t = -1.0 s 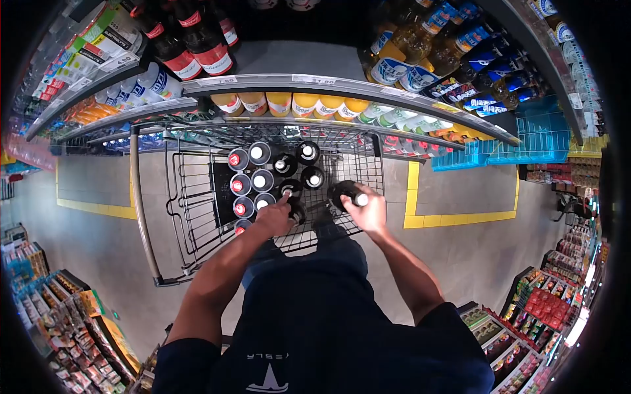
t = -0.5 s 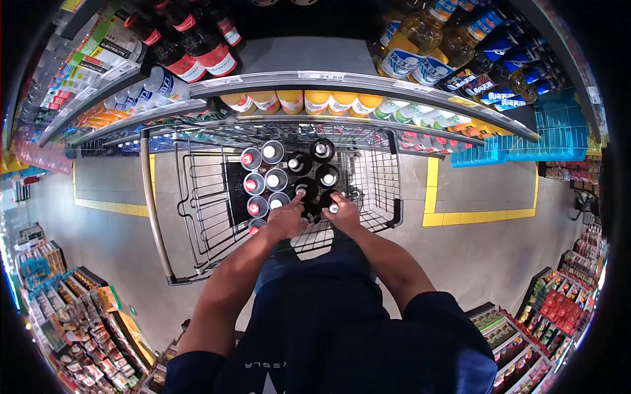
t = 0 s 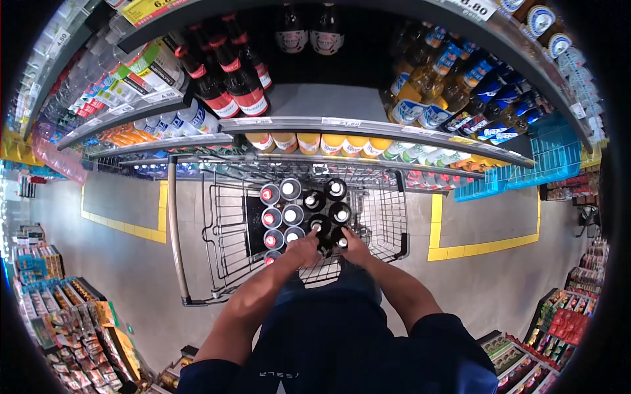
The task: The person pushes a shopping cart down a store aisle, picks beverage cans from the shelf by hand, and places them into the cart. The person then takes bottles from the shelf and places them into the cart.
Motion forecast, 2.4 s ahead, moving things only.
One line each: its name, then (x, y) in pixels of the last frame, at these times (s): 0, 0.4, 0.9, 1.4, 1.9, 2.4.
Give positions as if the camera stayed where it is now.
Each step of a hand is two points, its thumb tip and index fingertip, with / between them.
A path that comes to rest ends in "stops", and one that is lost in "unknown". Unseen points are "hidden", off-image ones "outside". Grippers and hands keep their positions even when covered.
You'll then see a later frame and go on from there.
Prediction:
left hand: (320, 258)/(314, 244) (320, 257)/(315, 244) (322, 258)/(318, 242) (342, 264)/(332, 250) (302, 275)/(294, 262) (289, 293)/(288, 282)
right hand: (341, 250)/(344, 228) (361, 257)/(365, 250) (367, 249)/(370, 248) (367, 254)/(367, 251) (366, 253)/(367, 252) (337, 265)/(342, 265)

